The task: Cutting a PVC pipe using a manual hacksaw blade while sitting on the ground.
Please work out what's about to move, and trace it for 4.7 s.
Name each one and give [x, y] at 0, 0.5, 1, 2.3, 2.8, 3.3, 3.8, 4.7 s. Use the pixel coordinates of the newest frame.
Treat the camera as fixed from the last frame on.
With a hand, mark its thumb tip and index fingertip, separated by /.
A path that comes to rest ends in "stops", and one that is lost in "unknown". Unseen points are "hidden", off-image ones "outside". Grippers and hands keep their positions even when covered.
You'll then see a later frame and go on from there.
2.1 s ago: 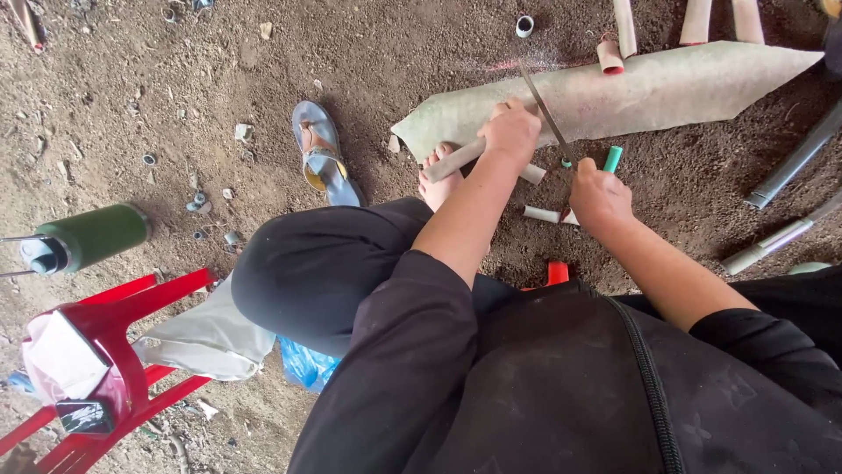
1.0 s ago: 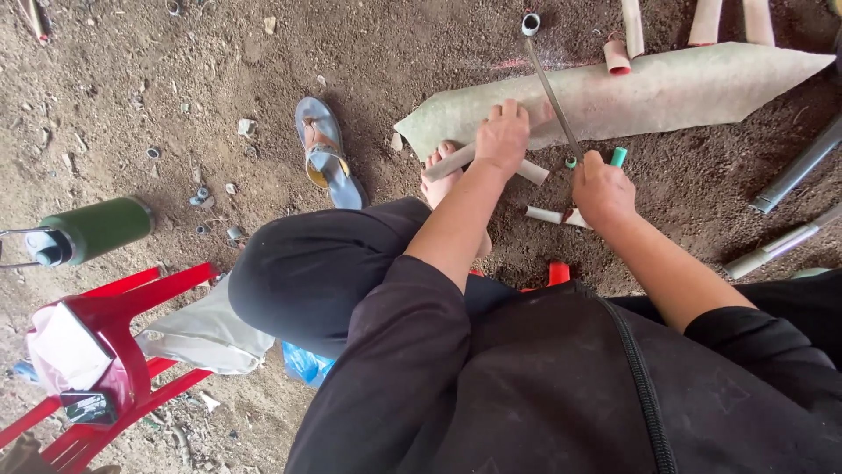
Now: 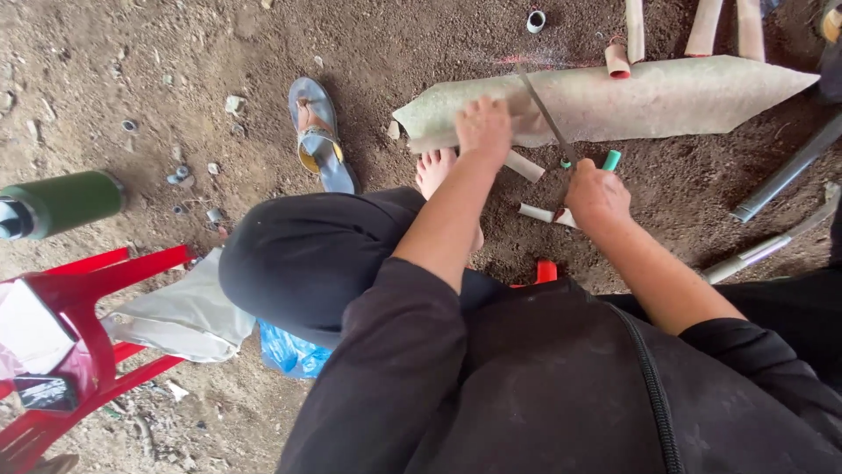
hacksaw blade: [546, 113] [541, 104] [540, 110] [521, 89] [516, 89] [512, 76] [551, 105] [535, 112]
right hand: [575, 176]/[583, 185] [567, 166]/[578, 166] [563, 170]/[575, 178] [552, 142]/[555, 147] [538, 131]/[541, 132] [543, 127]/[541, 134] [570, 167]/[580, 169] [563, 172]/[572, 176]

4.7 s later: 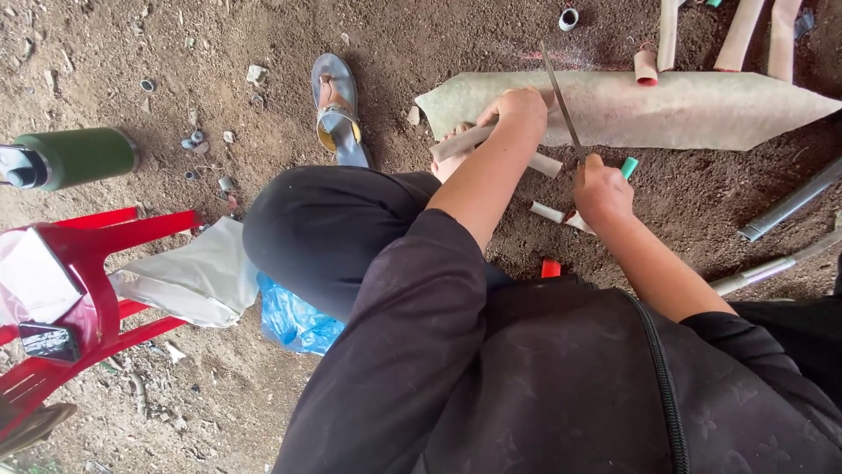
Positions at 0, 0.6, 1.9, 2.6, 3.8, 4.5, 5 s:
hacksaw blade: [562, 105] [562, 103] [552, 80] [556, 92] [687, 38] outside [812, 67]
left hand: [521, 122]/[511, 92] [525, 116]/[513, 84] [525, 120]/[509, 103] [529, 112]/[514, 107] [536, 122]/[526, 109] [680, 160]/[703, 167] [734, 214]/[754, 217]
right hand: [583, 169]/[590, 175] [577, 168]/[588, 170] [573, 143]/[577, 143] [582, 152]/[595, 158] [613, 158]/[564, 97] [685, 243]/[628, 154] [714, 248]/[722, 242]

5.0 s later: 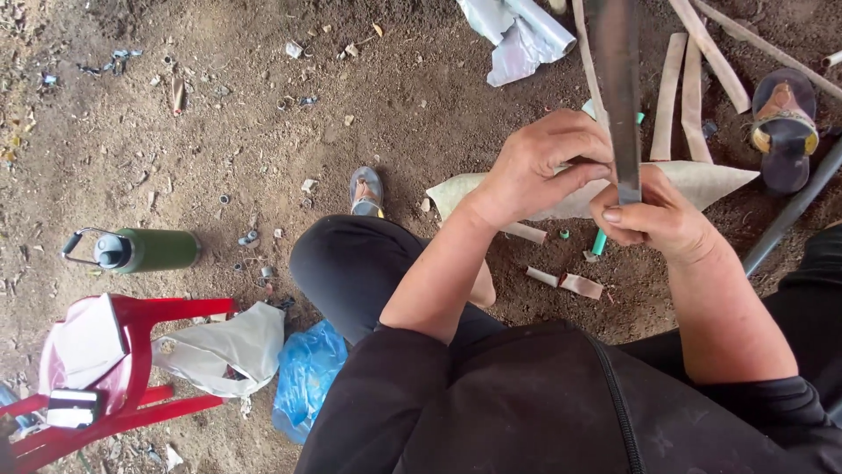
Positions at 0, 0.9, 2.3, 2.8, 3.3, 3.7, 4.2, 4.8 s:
hacksaw blade: [620, 99] [673, 108] [619, 116] [604, 117] [573, 197] [510, 162] [586, 82] [554, 181]
flattened grey-brown PVC pipe: hidden hidden [461, 217] [461, 217] hidden hidden hidden [490, 207]
left hand: [606, 178]/[609, 168] [604, 181]/[608, 156] [573, 138]/[573, 136] [585, 174]/[587, 168] [472, 109]/[549, 80] [454, 108]/[512, 92] [496, 84]/[531, 83] [504, 202]/[502, 197]
right hand: [613, 217]/[616, 212] [643, 208]/[565, 163] [611, 191]/[569, 179] [594, 205]/[564, 197] [575, 211]/[574, 193] [563, 214]/[562, 195] [594, 150]/[596, 148] [568, 227]/[577, 233]

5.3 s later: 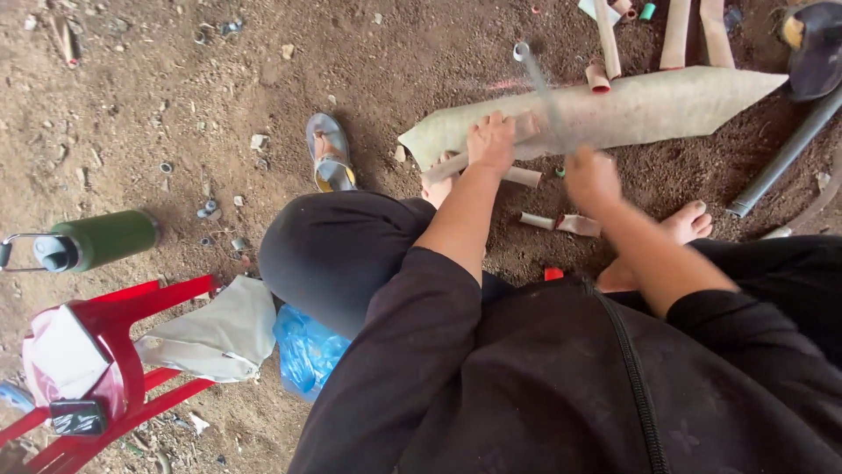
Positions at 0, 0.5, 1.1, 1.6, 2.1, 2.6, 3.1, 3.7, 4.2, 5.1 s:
hacksaw blade: [547, 103] [838, 14] [687, 102] [682, 105] [677, 118] [667, 126] [663, 121] [643, 103] [673, 108] [652, 88]
flattened grey-brown PVC pipe: [484, 149] [549, 131] [606, 109] [595, 121] [602, 124] [591, 134] stops
left hand: [506, 134]/[507, 129] [577, 120]/[581, 106] [643, 102]/[635, 97] [622, 114]/[625, 89] [621, 116]/[622, 104] [615, 125]/[612, 114] [618, 128]/[611, 122] [611, 132]/[604, 126] [607, 129]/[602, 133] [604, 126]/[600, 122]
right hand: [574, 152]/[583, 164] [820, 84]/[827, 90] [697, 176]/[700, 168] [696, 180]/[701, 171] [688, 186]/[691, 186] [681, 193]/[687, 192] [677, 194]/[686, 199] [654, 163]/[661, 162] [674, 185]/[698, 181] [672, 180]/[676, 129]

